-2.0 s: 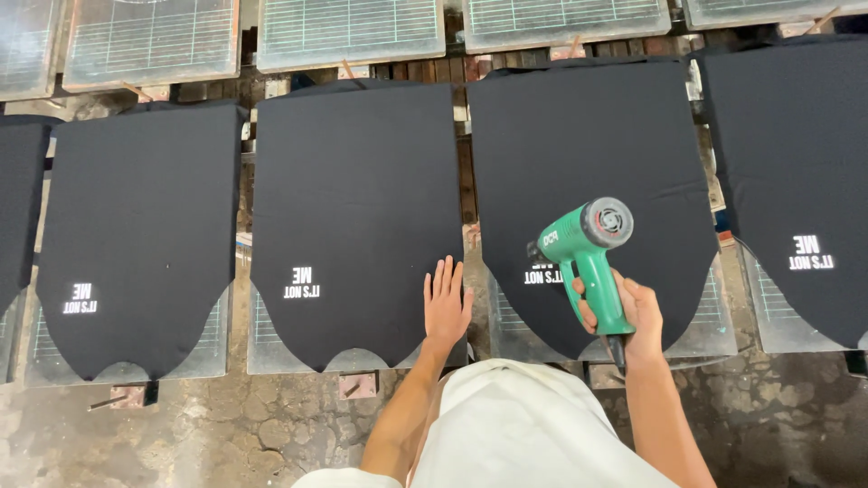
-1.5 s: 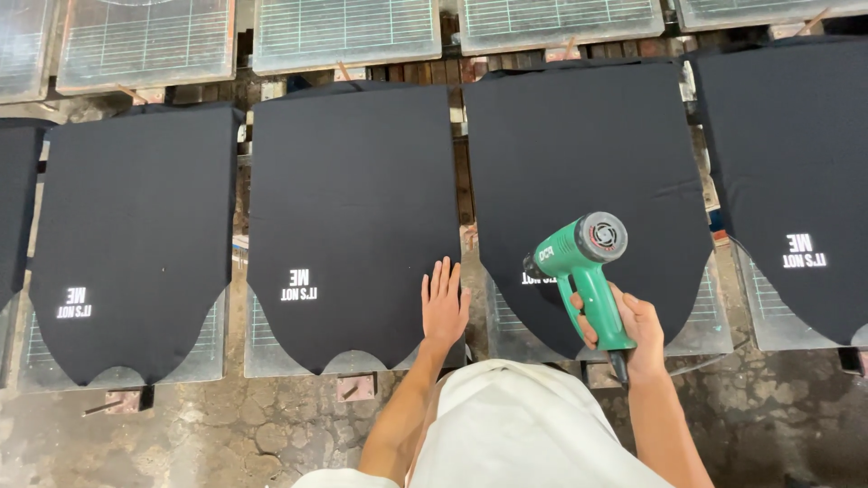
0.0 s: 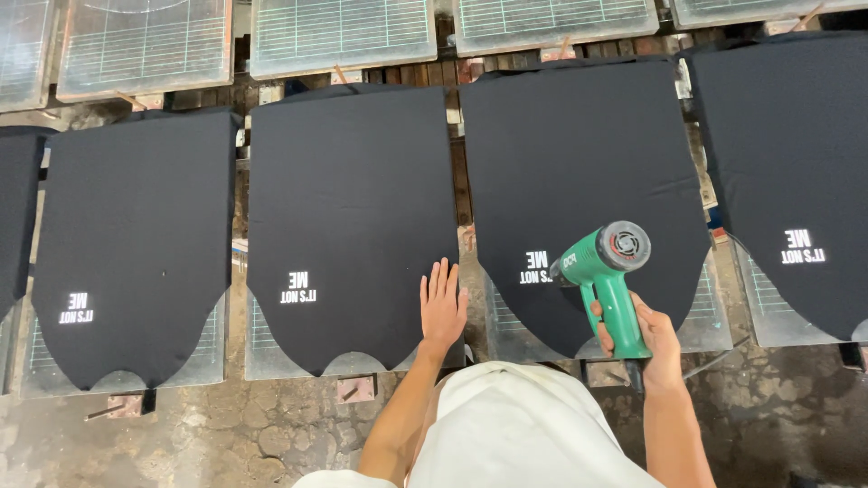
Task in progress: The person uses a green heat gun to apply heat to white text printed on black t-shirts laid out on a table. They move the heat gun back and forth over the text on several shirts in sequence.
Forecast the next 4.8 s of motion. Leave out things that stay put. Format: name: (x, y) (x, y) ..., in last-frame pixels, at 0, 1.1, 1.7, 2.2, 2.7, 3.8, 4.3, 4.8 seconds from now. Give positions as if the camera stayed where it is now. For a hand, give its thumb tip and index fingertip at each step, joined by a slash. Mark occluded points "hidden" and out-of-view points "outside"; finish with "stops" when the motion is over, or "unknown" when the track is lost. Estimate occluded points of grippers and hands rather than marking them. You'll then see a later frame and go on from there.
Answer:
green heat gun: (606, 277) (596, 284) (610, 277) (595, 273) (573, 280) (598, 258) (610, 276) (612, 287)
right hand: (644, 305)/(604, 290) (644, 313)/(594, 297) (652, 306)/(608, 288) (644, 297)/(593, 285) (630, 302)/(578, 293) (641, 284)/(598, 270) (658, 305)/(612, 287) (650, 315)/(606, 310)

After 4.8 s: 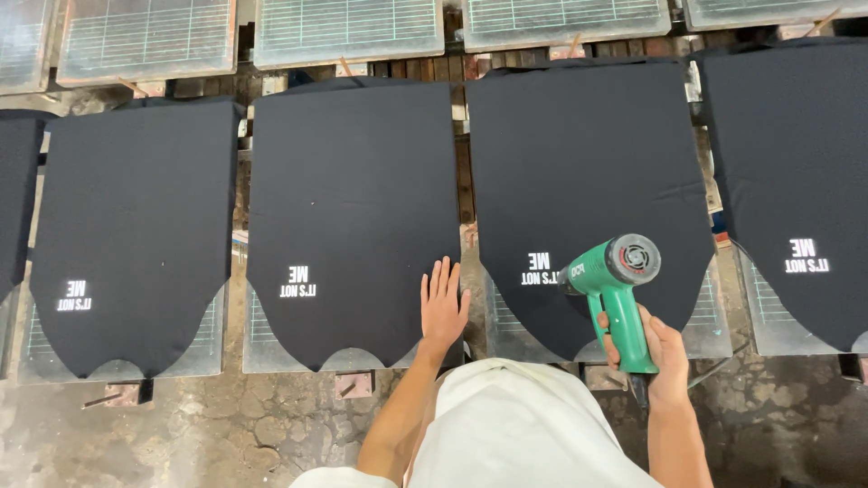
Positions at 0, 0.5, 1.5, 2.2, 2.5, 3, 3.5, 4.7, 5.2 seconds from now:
green heat gun: (613, 289) (609, 276) (596, 258) (578, 278) (574, 285) (584, 269) (597, 282) (582, 273) (598, 264)
right hand: (652, 317)/(607, 312) (650, 303)/(606, 287) (635, 284)/(595, 270) (630, 302)/(581, 289) (628, 310)/(578, 296) (630, 297)/(583, 284) (642, 308)/(597, 294) (620, 297)/(581, 284) (624, 296)/(596, 273)

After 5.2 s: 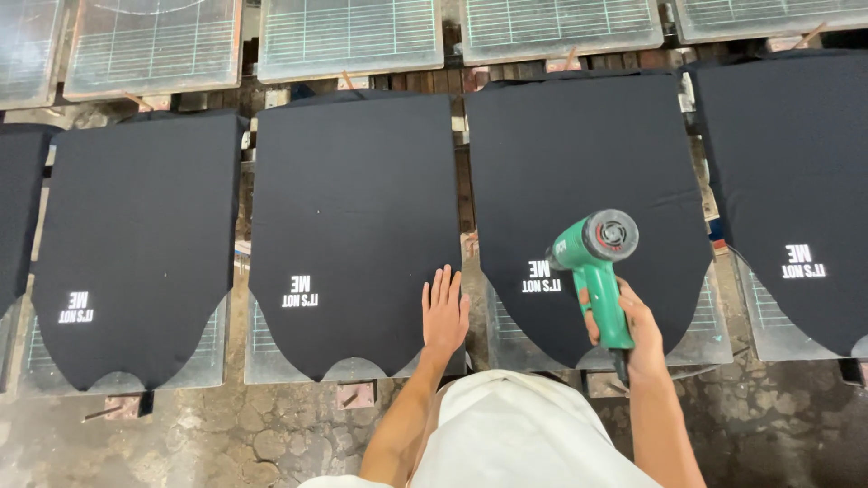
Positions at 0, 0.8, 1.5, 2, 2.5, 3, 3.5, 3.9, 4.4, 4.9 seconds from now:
green heat gun: (597, 264) (687, 359) (764, 416) (796, 400) (851, 391) (814, 377) (823, 394) (837, 370) (813, 360) (801, 374)
left hand: (467, 294)/(459, 272) (473, 299)/(463, 278) (655, 316)/(666, 295) (738, 359)/(760, 340) (759, 357)/(787, 335) (773, 340)/(805, 317) (784, 349)/(817, 327) (791, 340)/(823, 315) (786, 344)/(807, 306) (787, 361)/(814, 322)
right hand: (623, 297)/(595, 274) (664, 398)/(665, 368) (717, 424)/(721, 420) (751, 401)/(763, 407) (823, 403)/(814, 409) (792, 392)/(785, 394) (813, 411)/(798, 413) (821, 388)/(810, 387) (792, 376)/(784, 374) (777, 386)/(774, 387)

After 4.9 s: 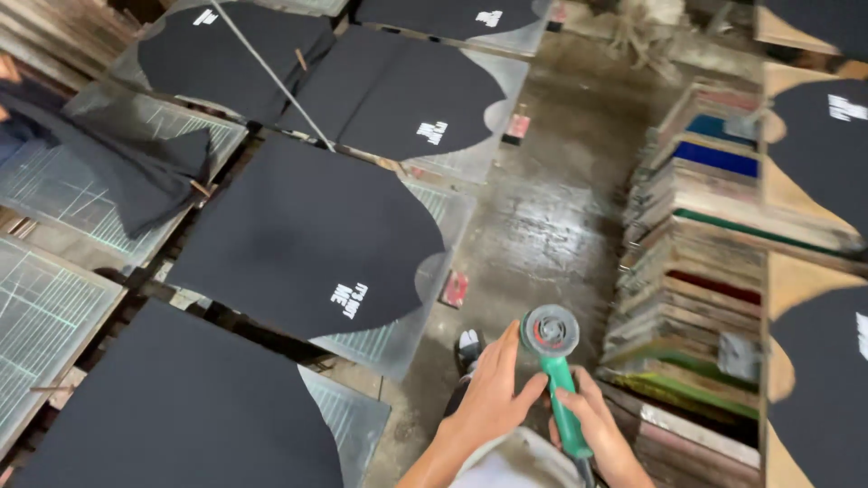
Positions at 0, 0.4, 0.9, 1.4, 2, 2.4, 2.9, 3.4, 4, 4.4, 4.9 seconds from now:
green heat gun: (555, 359) (493, 396) (404, 479) outside outside outside outside outside outside outside outside
dark power cord: (274, 77) (274, 77) (274, 77) (274, 77) outside outside outside outside outside outside outside
left hand: (540, 378)/(518, 325) (478, 430)/(455, 377) outside outside outside outside outside outside outside outside unknown
right hand: (557, 389)/(556, 385) (500, 429)/(497, 419) outside outside outside outside outside outside outside outside outside

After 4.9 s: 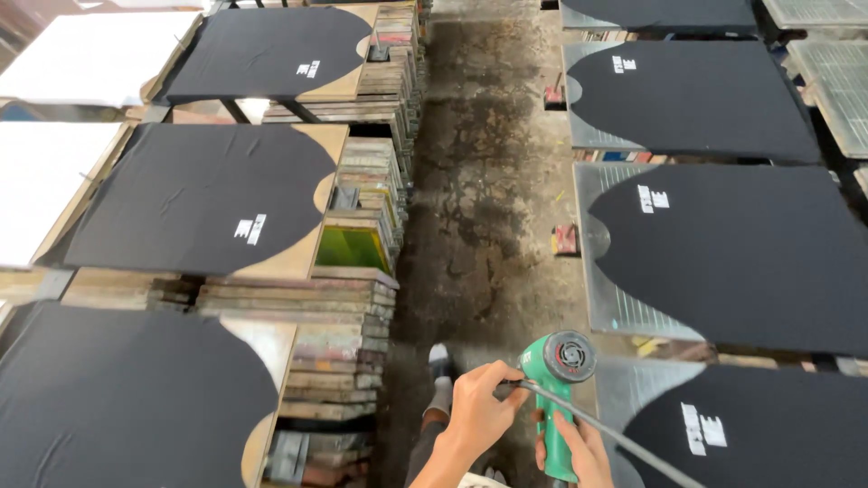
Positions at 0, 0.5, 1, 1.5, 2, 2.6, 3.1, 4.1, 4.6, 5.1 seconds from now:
green heat gun: (557, 381) (557, 374) (558, 389) (567, 396) (592, 385) (601, 383) (618, 372) (728, 370) (809, 401) outside
dark power cord: (604, 430) (634, 414) (645, 468) (679, 431) (705, 401) (723, 403) (767, 336) outside outside outside
left hand: (520, 385)/(516, 381) (540, 394)/(524, 394) (556, 426)/(551, 428) (570, 428)/(560, 423) (585, 410)/(571, 407) (599, 410)/(590, 410) (614, 382)/(601, 379) (710, 376)/(686, 373) (685, 329)/(686, 323) (723, 340)/(711, 337)
right hand: (553, 413)/(539, 412) (570, 404)/(553, 410) (589, 415)/(554, 447) (578, 429)/(577, 406) (596, 421)/(586, 405) (606, 427)/(600, 401) (636, 406)/(618, 394) (745, 415)/(714, 388) (810, 443)/(789, 416) outside

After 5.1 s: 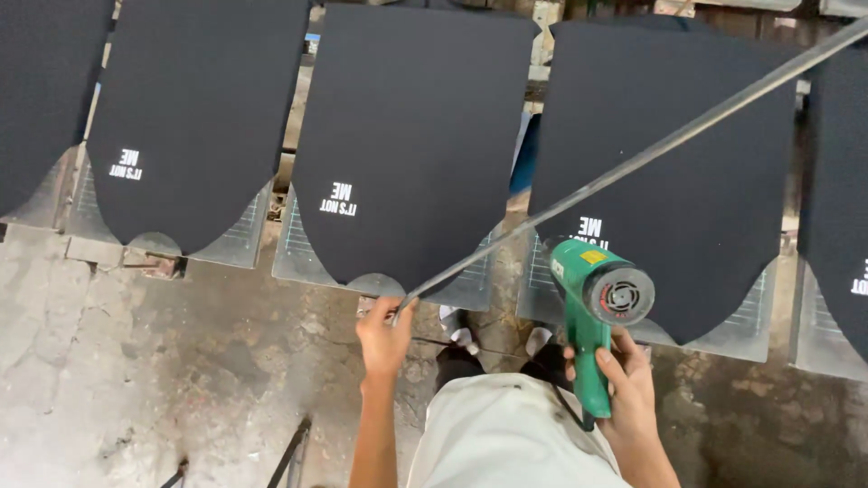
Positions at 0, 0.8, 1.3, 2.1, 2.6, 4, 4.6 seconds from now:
green heat gun: (594, 305) (668, 324) (787, 424) (696, 310) (657, 274) (637, 260) (643, 253)
dark power cord: (610, 176) (618, 168) (713, 308) outside stops
left hand: (411, 303)/(405, 308) (467, 314)/(469, 314) (564, 402)/(540, 401) (518, 256)/(506, 226) (544, 252)/(536, 219) stops
right hand: (598, 350)/(592, 327) (649, 369)/(662, 338) (733, 471)/(759, 425) (721, 365)/(673, 315) (632, 323)/(632, 280) (648, 278)/(611, 266) (654, 274)/(619, 263)

